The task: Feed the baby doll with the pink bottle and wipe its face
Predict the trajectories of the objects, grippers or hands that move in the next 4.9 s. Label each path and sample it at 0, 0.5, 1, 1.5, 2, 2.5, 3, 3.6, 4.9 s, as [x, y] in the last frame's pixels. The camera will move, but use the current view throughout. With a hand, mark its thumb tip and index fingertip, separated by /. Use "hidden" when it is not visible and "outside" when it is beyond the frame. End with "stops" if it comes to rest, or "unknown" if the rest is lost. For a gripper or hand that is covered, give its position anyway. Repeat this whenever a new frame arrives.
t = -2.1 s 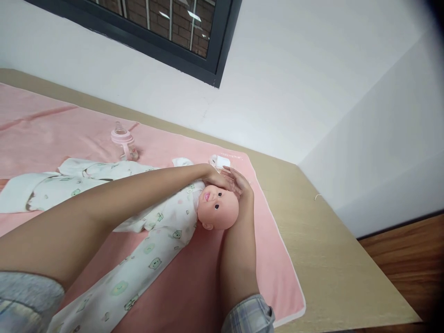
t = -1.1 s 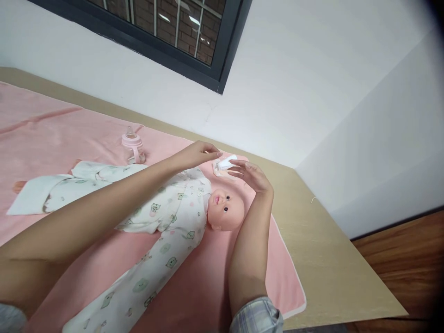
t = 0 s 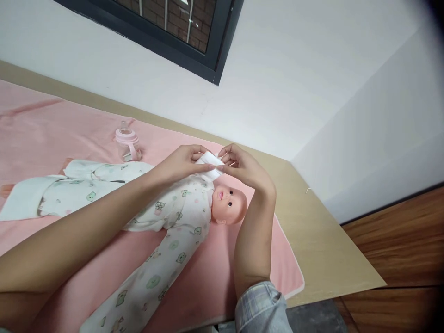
white folded wipe: [211, 165] [206, 188] [209, 200] [210, 199] [212, 194] [212, 191] [215, 190] [217, 195] [211, 196]
left hand: [217, 169]/[216, 162] [218, 186]/[212, 186] [215, 196]/[208, 198] [213, 197]/[209, 200] [213, 192]/[213, 197] [214, 189]/[218, 189] [213, 187]/[222, 189] [217, 190]/[225, 193] [215, 194]/[222, 199]
right hand: [218, 168]/[218, 158] [251, 161]/[238, 151] [239, 171]/[233, 166] [235, 170]/[229, 169] [233, 170]/[228, 168] stops

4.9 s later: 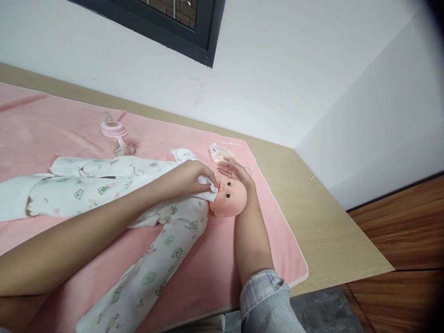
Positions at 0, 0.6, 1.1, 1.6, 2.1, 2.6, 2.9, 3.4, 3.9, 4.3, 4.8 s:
white folded wipe: [208, 189] [207, 186] [206, 183] [211, 181] [213, 182] [214, 187] [213, 184] [194, 154] [195, 157] stops
left hand: [210, 187]/[218, 191] [207, 185]/[215, 188] [206, 181]/[214, 183] [210, 178]/[217, 180] [214, 175]/[219, 178] [216, 183]/[222, 184] [216, 180]/[221, 181] [199, 158]/[202, 144] [190, 150]/[193, 139] [192, 150]/[200, 140] [191, 151]/[199, 140]
right hand: [229, 161]/[225, 159] [229, 161]/[225, 159] [229, 161]/[225, 159] [229, 161]/[225, 159] [229, 161]/[225, 159] [229, 161]/[225, 159] [229, 161]/[225, 159] [245, 147]/[237, 150] [196, 174]/[194, 166] [199, 160]/[199, 164] [198, 157]/[196, 161]

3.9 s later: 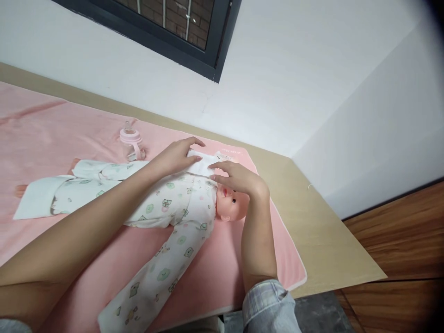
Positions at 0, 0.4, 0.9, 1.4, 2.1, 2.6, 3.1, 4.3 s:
white folded wipe: [203, 164] [206, 164] [205, 166] [221, 163] [230, 162] [231, 162] [231, 162] hidden
pink baby bottle with handles: [132, 142] [132, 142] [132, 142] [132, 142] [132, 142] [132, 141] [133, 141] [199, 152]
clear bottle cap: hidden hidden hidden hidden hidden [248, 171] [249, 174] [214, 136]
left hand: [201, 158]/[204, 147] [204, 158]/[210, 149] [203, 159]/[210, 149] [189, 140]/[190, 131] [150, 115]/[147, 110] unknown
right hand: [207, 179]/[205, 172] [212, 167]/[211, 170] [210, 164]/[208, 167] [232, 164]/[227, 164] [235, 166]/[237, 157] [246, 174]/[251, 167] [245, 178]/[254, 170] [200, 149]/[217, 116]

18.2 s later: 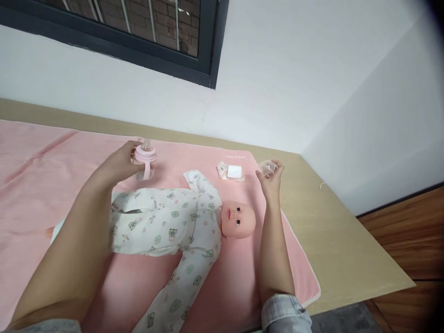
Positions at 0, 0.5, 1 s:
pink baby bottle with handles: [144, 159] [137, 166] [131, 171]
clear bottle cap: [268, 168] [256, 187] [259, 187]
right hand: [258, 172]/[273, 161] [253, 189]/[262, 179] [260, 183]/[265, 179]

